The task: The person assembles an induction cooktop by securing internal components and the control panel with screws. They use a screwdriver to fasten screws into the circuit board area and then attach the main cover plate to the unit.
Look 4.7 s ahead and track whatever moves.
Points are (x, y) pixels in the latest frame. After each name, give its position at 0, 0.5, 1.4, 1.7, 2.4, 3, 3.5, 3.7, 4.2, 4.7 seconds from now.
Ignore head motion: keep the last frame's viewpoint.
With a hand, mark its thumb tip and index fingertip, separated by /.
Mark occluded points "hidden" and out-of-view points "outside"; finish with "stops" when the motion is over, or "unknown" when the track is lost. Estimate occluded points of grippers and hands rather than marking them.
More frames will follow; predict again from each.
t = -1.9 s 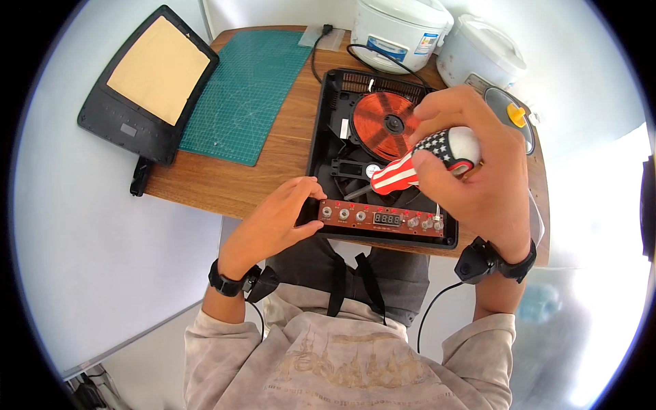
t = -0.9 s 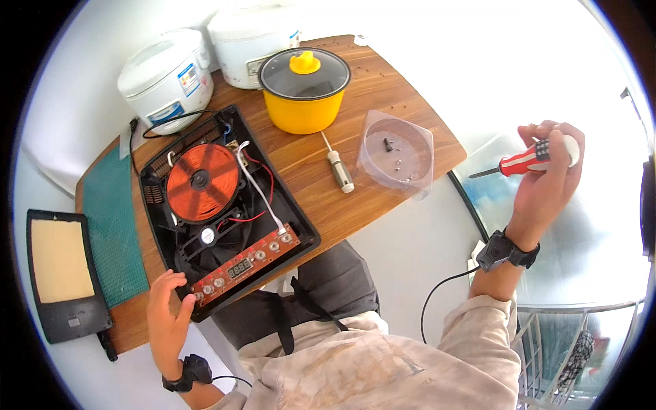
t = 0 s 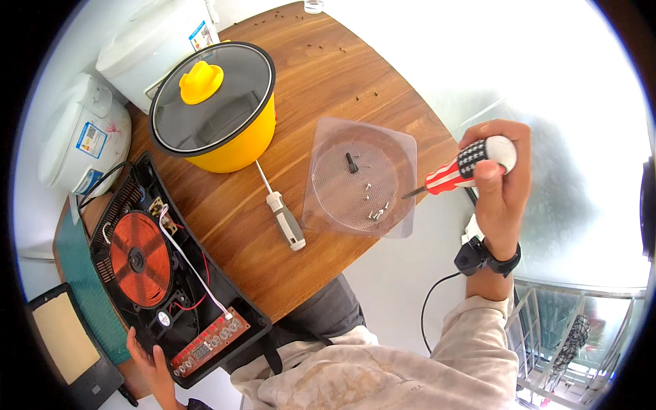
stars-and-stripes screwdriver: (454, 174) (417, 170) (386, 276) (274, 372) (269, 389) (254, 391) (317, 406) (291, 391) (294, 375) (348, 175)
small silver screw: hidden hidden (272, 297) (209, 373) (207, 373) (214, 376) (225, 374) (246, 375) hidden hidden
left hand: (152, 346)/(132, 328) (152, 346)/(134, 329) (175, 372)/(172, 369) (217, 380)/(196, 355) (210, 375)/(198, 371) (216, 377)/(206, 376) (226, 378)/(218, 371) (243, 377)/(224, 361) (267, 371)/(244, 352) (260, 383)/(249, 364)
right hand: (472, 161)/(483, 130) (401, 165)/(432, 134) (556, 316)/(489, 187) outside/(318, 358) outside/(301, 396) outside/(273, 382) outside (269, 386)/(251, 387) (279, 372)/(273, 376) (339, 187)/(346, 177)

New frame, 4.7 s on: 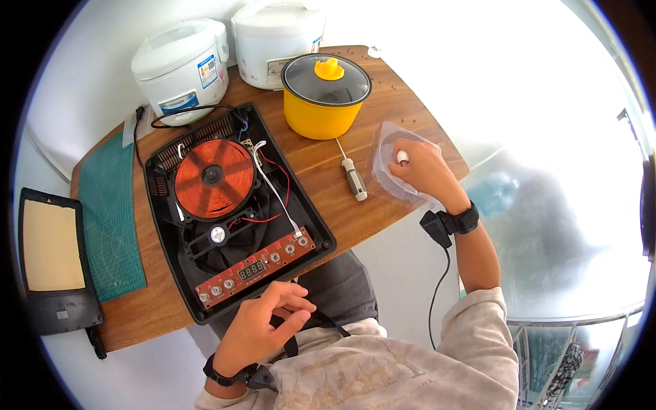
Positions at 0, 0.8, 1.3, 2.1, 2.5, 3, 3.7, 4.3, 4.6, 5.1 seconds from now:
stars-and-stripes screwdriver: (402, 157) (436, 135) (427, 135) (420, 221) (356, 256) (359, 257) (350, 261) (338, 249) (376, 233) (377, 214)
small silver screw: hidden hidden hidden (316, 242) (265, 288) (258, 281) (251, 278) (236, 272) (263, 250) (315, 247)
left hand: (305, 315)/(299, 293) (304, 317)/(304, 305) (305, 323)/(307, 311) (291, 288)/(285, 258) (267, 287)/(270, 272) (244, 284)/(249, 276) (241, 280)/(243, 273) (237, 272)/(237, 261) (240, 279)/(224, 246) (283, 266)/(279, 240)
right hand: (396, 163)/(399, 159) (440, 123)/(456, 111) (428, 122)/(442, 112) (484, 225)/(500, 164) (418, 276)/(439, 183) (445, 284)/(455, 188) (426, 294)/(453, 196) (377, 268)/(433, 180) (421, 262)/(487, 167) (383, 226)/(429, 146)

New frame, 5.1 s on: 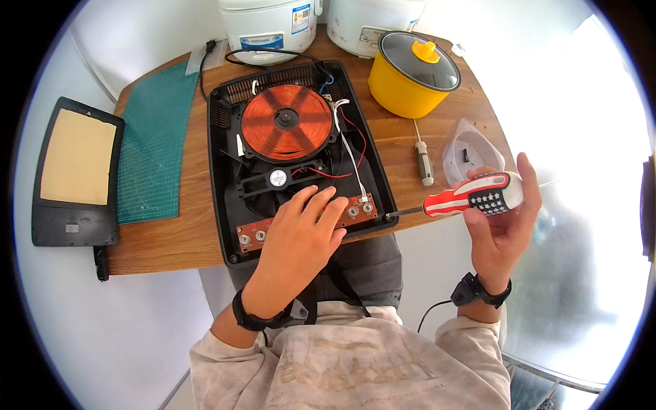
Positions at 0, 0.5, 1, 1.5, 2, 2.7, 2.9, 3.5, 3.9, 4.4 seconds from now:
stars-and-stripes screwdriver: (456, 200) (439, 197) (431, 197) (422, 193) (415, 199) (418, 204) (424, 210) (408, 195) (412, 205) (420, 206)
left hand: (336, 229)/(342, 201) (339, 231)/(340, 208) (338, 231)/(340, 209) (337, 230)/(342, 208) (375, 227)/(379, 207) (379, 225)/(380, 208) (379, 233)/(381, 207) (381, 222)/(375, 209) (368, 224)/(374, 210) (378, 226)/(378, 211)
right hand: (461, 213)/(516, 151) (438, 212)/(493, 144) (424, 214)/(467, 148) (454, 197)/(449, 145) (432, 202)/(436, 166) (420, 214)/(448, 178) (409, 208)/(444, 183) (401, 207)/(418, 166) (409, 215)/(425, 181) (410, 211)/(442, 191)

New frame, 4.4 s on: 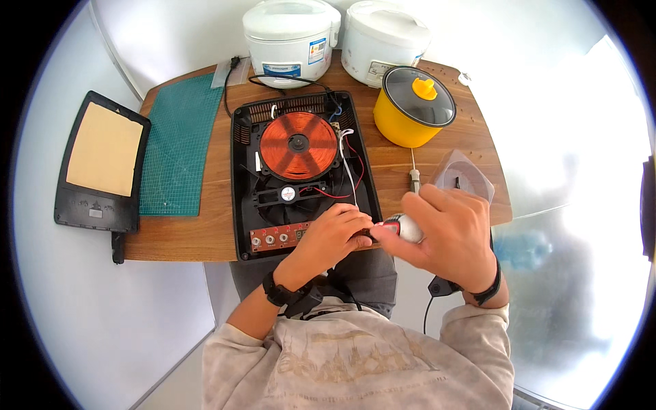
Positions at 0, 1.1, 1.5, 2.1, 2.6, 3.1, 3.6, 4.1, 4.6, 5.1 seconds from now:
stars-and-stripes screwdriver: (394, 227) (387, 224) (388, 218) (406, 216) (419, 221) (421, 222) (411, 215) (409, 215) (406, 214) (397, 216)
left hand: (369, 239)/(369, 227) (359, 233)/(367, 223) (359, 234)/(367, 224) (360, 235)/(368, 223) (364, 234)/(363, 228) (361, 235)/(363, 229) (355, 235)/(363, 215) (352, 235)/(356, 220) stops
right hand: (385, 230)/(412, 216) (384, 241)/(394, 206) (375, 229)/(385, 192) (392, 229)/(414, 194) (407, 231)/(430, 194) (409, 233)/(432, 195) (400, 223)/(421, 195) (397, 222)/(418, 195) (396, 221)/(415, 190) (399, 227)/(397, 196)

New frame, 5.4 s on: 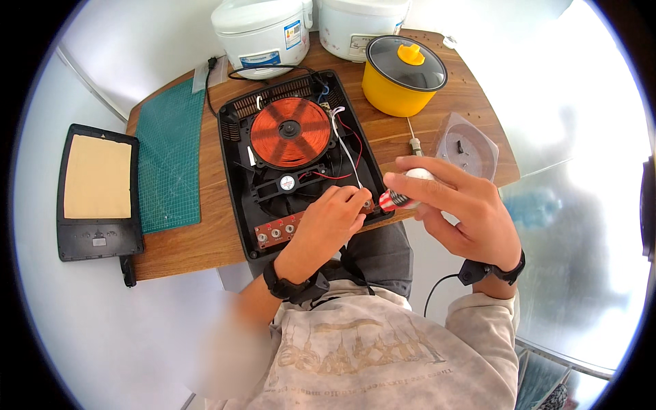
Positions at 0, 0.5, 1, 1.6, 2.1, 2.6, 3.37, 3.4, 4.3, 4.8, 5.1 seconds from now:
stars-and-stripes screwdriver: (396, 197) (397, 198) (398, 203) (403, 209) (394, 206) (411, 214) (458, 168) (456, 165) (445, 186) (437, 188) (438, 189)
left hand: (361, 217)/(366, 197) (379, 214)/(377, 200) (382, 213)/(377, 206) (386, 217)/(383, 207) (373, 210)/(382, 199) (371, 215)/(388, 203) (307, 220)/(312, 202) (299, 220)/(304, 206) (364, 208)/(365, 207) stops
right hand: (416, 210)/(401, 182) (382, 183)/(417, 170) (401, 216)/(422, 188) (413, 222)/(430, 193) (426, 218)/(418, 195) (407, 230)/(416, 196) (480, 180)/(488, 163) (477, 179)/(484, 162) (463, 193)/(470, 178) (452, 195)/(459, 180) (453, 197)/(459, 183)

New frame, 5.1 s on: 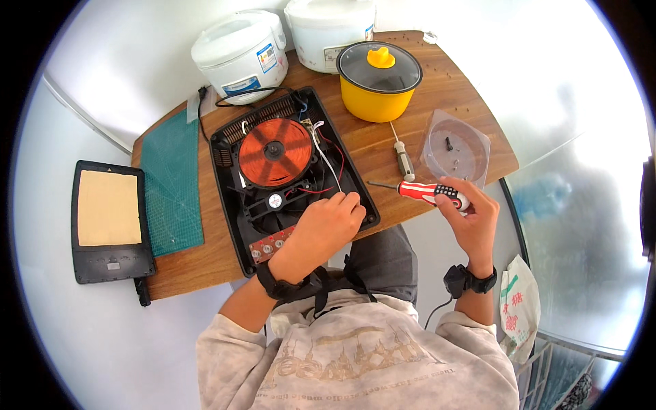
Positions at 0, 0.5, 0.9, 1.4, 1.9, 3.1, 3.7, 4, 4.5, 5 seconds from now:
stars-and-stripes screwdriver: (421, 192) (420, 196) (422, 197) (424, 199) (423, 199) (426, 202) (410, 209) (403, 208) (397, 205) (366, 189)
left hand: (353, 220)/(350, 218) (355, 220)/(350, 216) (355, 221)/(351, 214) (357, 222)/(353, 213) (357, 221)/(349, 216) (355, 221)/(354, 215) (352, 222)/(355, 216) (353, 222)/(356, 216) (353, 223)/(357, 215) (360, 219)/(361, 204)
right hand: (438, 198)/(443, 182) (438, 202)/(443, 185) (440, 204)/(445, 187) (439, 205)/(446, 189) (437, 204)/(444, 189) (440, 211)/(450, 192) (428, 208)/(434, 187) (417, 207)/(422, 186) (411, 205)/(415, 183) (365, 221)/(349, 193)

